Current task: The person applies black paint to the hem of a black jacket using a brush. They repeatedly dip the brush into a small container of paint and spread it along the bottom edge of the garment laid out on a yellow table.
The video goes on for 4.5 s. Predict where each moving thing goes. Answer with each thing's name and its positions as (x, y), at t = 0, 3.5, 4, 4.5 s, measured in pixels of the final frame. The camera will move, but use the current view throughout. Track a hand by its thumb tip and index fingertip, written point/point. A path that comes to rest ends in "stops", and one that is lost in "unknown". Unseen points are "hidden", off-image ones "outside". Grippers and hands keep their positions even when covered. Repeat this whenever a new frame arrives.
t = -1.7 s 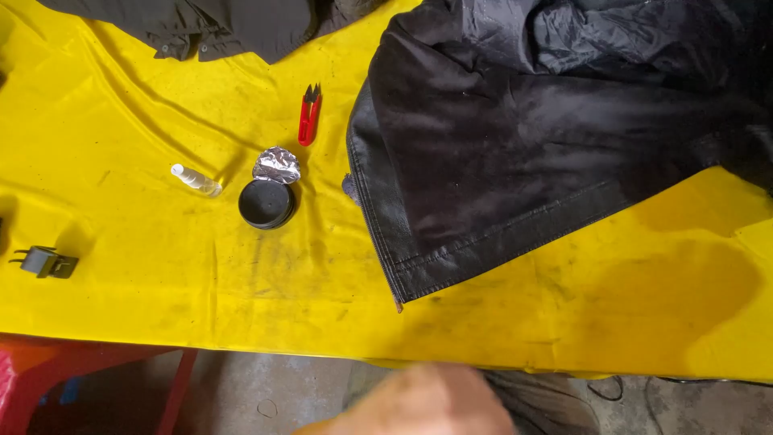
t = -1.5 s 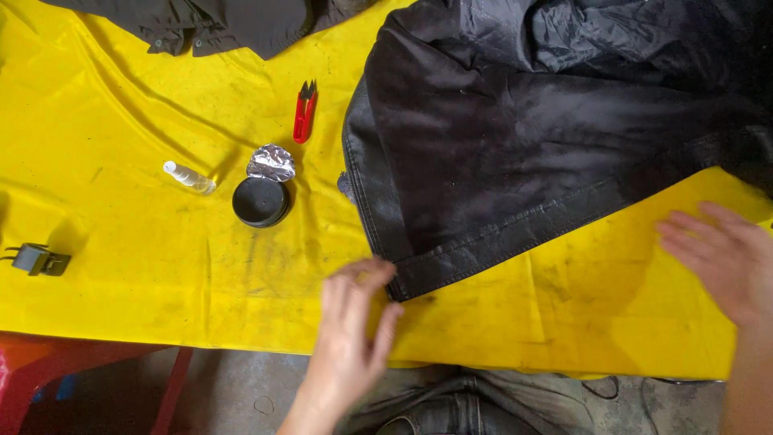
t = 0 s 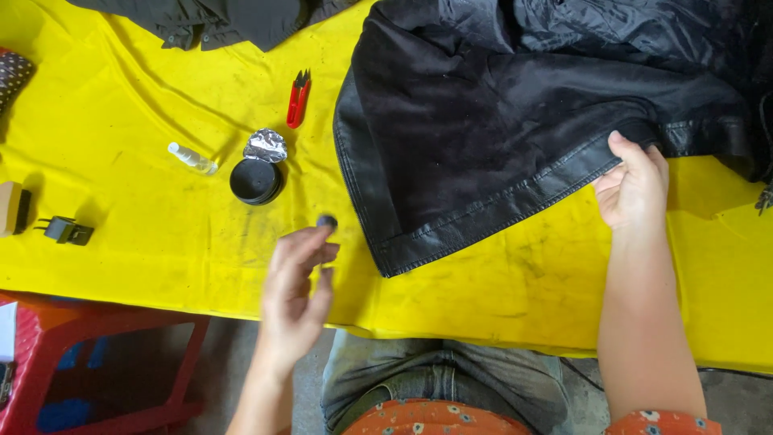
black leather jacket: (531, 106) (608, 30) (595, 46) (580, 18)
wooden dauber brush with dark tip: (316, 248) outside (384, 59) (378, 44)
left hand: (328, 269)/(333, 238) outside (389, 61)/(401, 12) outside

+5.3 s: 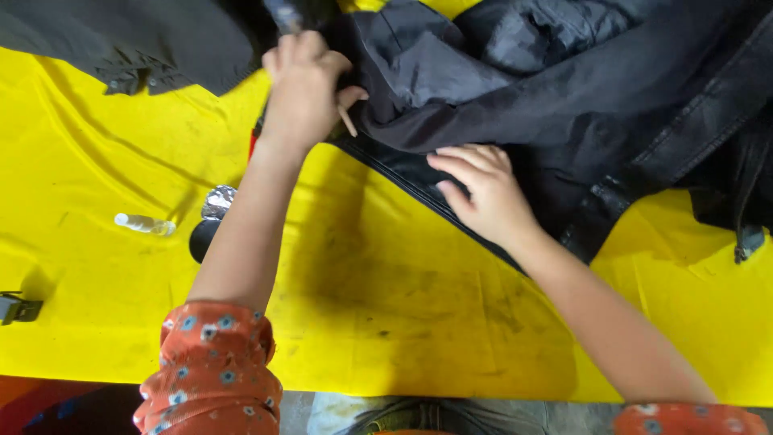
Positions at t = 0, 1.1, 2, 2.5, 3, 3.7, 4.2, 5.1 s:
black leather jacket: (550, 103) (536, 119) (566, 120) (570, 123) (538, 126) (544, 128) (564, 129) (497, 137)
wooden dauber brush with dark tip: (320, 75) (328, 91) (366, 120) (368, 128) (234, 84) (304, 119) (429, 69) (261, 22)
left hand: (363, 96)/(346, 69) (332, 106)/(338, 108) (422, 124)/(394, 137) (407, 128)/(397, 134) (268, 95)/(252, 89) (356, 110)/(335, 132) (493, 73)/(474, 97) outside
right hand: (442, 181)/(430, 161) (384, 143)/(396, 59) (452, 122)/(465, 77) (485, 107)/(493, 72) (472, 127)/(473, 94) (484, 139)/(481, 118) (504, 197)/(493, 169) (527, 164)/(556, 106)

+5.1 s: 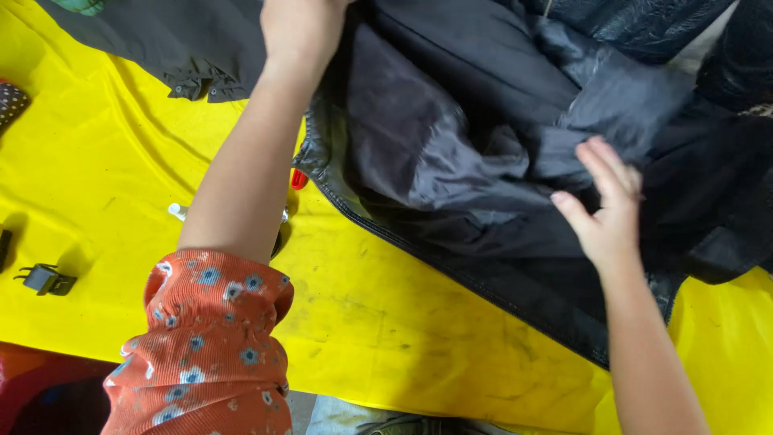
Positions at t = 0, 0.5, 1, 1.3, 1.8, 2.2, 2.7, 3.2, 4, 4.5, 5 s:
black leather jacket: (531, 169) (503, 170) (522, 146) (518, 152) (514, 174) (509, 165) (487, 183) (495, 171) (506, 173) stops
wooden dauber brush with dark tip: (340, 51) (276, 28) (278, 46) (275, 61) (263, 52) (370, 199) (333, 251) (434, 243) (252, 325) (199, 331) (193, 326)
left hand: (355, 11)/(351, 13) (312, 17)/(295, 18) (316, 30)/(293, 32) (312, 60)/(300, 56) (303, 61)/(286, 54) (391, 198)/(394, 188) (369, 260)/(363, 234) (466, 271)/(467, 232) (280, 321)/(288, 304) (237, 319)/(212, 300) (237, 309)/(203, 290)
right hand: (556, 195)/(586, 149) (563, 174)/(560, 130) (679, 9)/(671, 10) (518, 125)/(577, 66) (553, 283)/(577, 210) (508, 221)/(494, 208) (565, 161)/(573, 126) (533, 263)/(535, 235) (513, 276)/(522, 240) (523, 297)/(534, 259) (527, 297)/(535, 263)

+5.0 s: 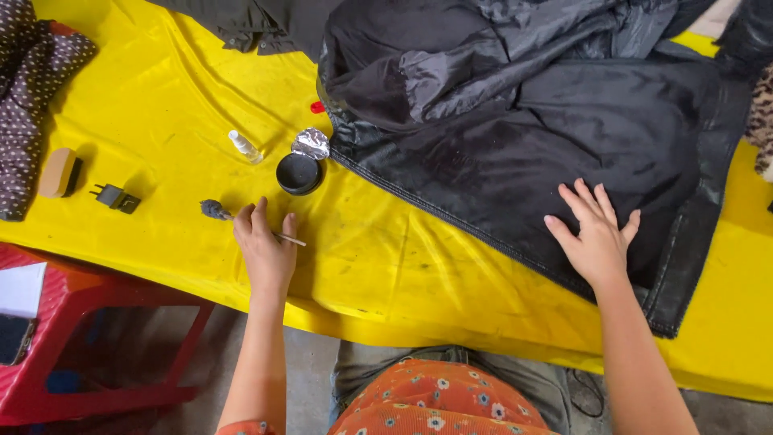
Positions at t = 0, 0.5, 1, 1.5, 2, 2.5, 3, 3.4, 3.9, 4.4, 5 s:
black leather jacket: (537, 133) (537, 133) (537, 133) (516, 121) (494, 107) (509, 150) stops
wooden dauber brush with dark tip: (254, 226) (269, 196) (288, 185) (261, 194) (271, 196) (291, 195) (482, 258) (504, 273) (518, 272) (507, 263) (508, 266)
left hand: (291, 216)/(263, 198) (255, 181)/(277, 187) (290, 172)/(299, 184) (263, 181)/(273, 189) (276, 188)/(282, 189) (297, 188)/(296, 192) (499, 265)/(491, 261) (535, 282)/(523, 283) (542, 274)/(538, 283) (524, 255)/(520, 263) (544, 270)/(531, 281)
right hand: (549, 218)/(558, 191) (550, 213)/(559, 188) (412, 126)/(397, 74) (380, 68)/(384, 67) (360, 74)/(351, 46) (543, 174)/(532, 171) (523, 197)/(519, 179) stops

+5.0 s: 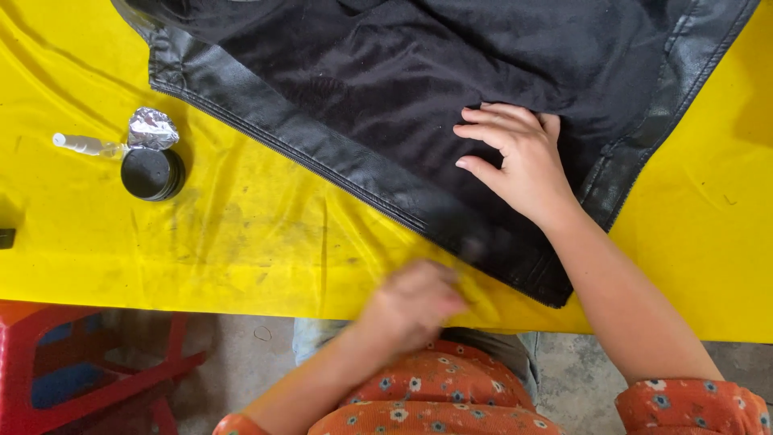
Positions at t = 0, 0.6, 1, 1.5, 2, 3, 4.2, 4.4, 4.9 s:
wooden dauber brush with dark tip: (423, 296) (388, 280) (59, 240) (42, 201) (101, 204) (418, 289) (376, 223) (445, 248) (402, 216)
left hand: (466, 305)/(457, 309) (395, 268)/(400, 281) outside/(74, 223) outside/(80, 185) (16, 192)/(80, 210) (476, 291)/(449, 291) (408, 216)/(405, 241) (467, 238)/(446, 256) (433, 207)/(423, 236)
right hand: (461, 159)/(459, 132) (461, 159)/(459, 132) (461, 156)/(456, 130) (461, 156)/(457, 130) (463, 153)/(457, 129) (470, 148)/(464, 130) stops

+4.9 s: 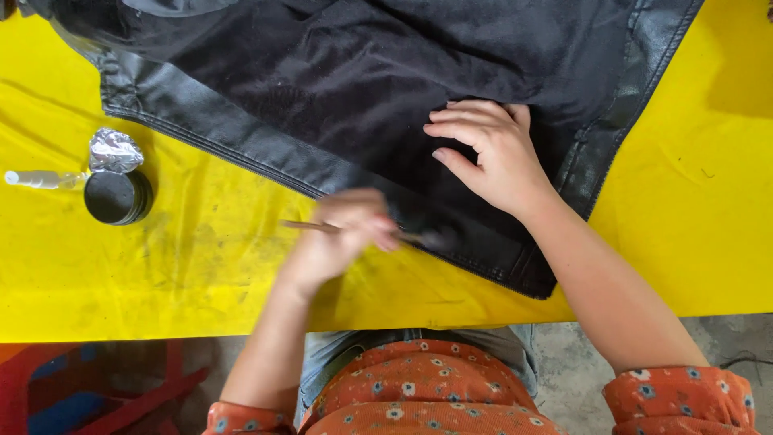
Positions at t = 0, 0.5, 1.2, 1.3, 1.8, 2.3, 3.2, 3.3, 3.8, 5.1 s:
wooden dauber brush with dark tip: (365, 233) (376, 220) (345, 234) (362, 240) (411, 255) (431, 260) (422, 240) (396, 228) (469, 278) (228, 235)
left hand: (394, 222)/(390, 250) (411, 210)/(404, 239) (389, 225)/(378, 256) (402, 233)/(389, 262) (441, 250)/(426, 271) (456, 252)/(440, 271) (450, 231)/(441, 249) (420, 224)/(415, 242) (493, 281)/(497, 278) (232, 233)/(238, 229)
right hand: (435, 149)/(428, 133) (434, 147)/(428, 133) (434, 147)/(429, 133) (434, 145)/(427, 131) (432, 146)/(426, 131) (433, 145)/(426, 132) (438, 147)/(428, 128) (456, 151)/(444, 134) (490, 194)/(476, 158) (416, 195)/(409, 122)

